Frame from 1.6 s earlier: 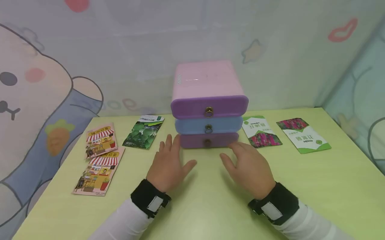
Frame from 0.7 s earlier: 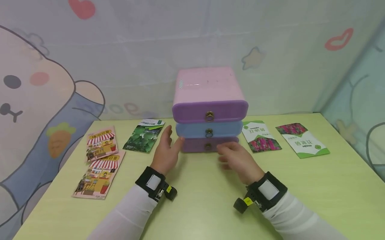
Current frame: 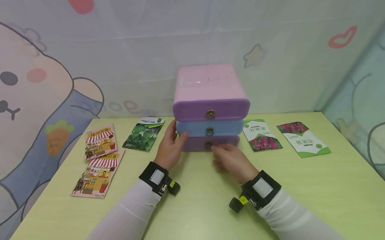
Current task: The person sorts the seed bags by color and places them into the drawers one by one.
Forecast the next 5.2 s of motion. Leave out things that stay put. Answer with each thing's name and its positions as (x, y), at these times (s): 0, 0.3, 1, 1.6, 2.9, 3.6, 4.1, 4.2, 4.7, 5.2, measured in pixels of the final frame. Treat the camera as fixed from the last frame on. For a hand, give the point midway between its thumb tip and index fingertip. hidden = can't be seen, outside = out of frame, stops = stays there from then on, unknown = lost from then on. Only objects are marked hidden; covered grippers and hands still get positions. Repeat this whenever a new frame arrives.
right hand: (216, 145) (213, 146) (211, 145) (210, 147) (210, 150) (211, 151) (211, 152) stops

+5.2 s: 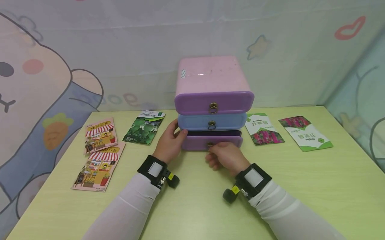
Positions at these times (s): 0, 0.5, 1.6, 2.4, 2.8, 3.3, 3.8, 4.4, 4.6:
right hand: (212, 149) (212, 150) (212, 150) (214, 153) (214, 155) (215, 156) stops

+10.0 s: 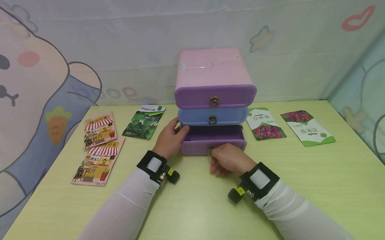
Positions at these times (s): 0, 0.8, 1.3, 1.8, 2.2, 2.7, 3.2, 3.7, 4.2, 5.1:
right hand: (215, 156) (216, 159) (216, 160) (216, 162) stops

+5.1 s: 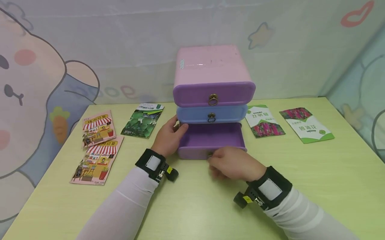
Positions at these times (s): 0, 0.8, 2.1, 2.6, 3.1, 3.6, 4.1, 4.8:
right hand: (215, 162) (223, 138) (233, 126) (263, 113) (268, 118) (265, 124) (262, 127) (261, 128)

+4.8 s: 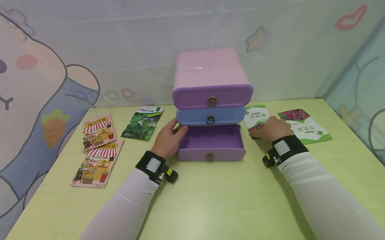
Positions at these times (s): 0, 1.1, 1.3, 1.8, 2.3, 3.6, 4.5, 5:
white and green seed bag with pink flowers: (258, 120) (258, 118) (258, 117) (265, 102) (268, 98) (264, 104) (278, 95) (277, 92)
right hand: (260, 129) (258, 131) (258, 128) (269, 109) (272, 104) (265, 109) (279, 102) (276, 98)

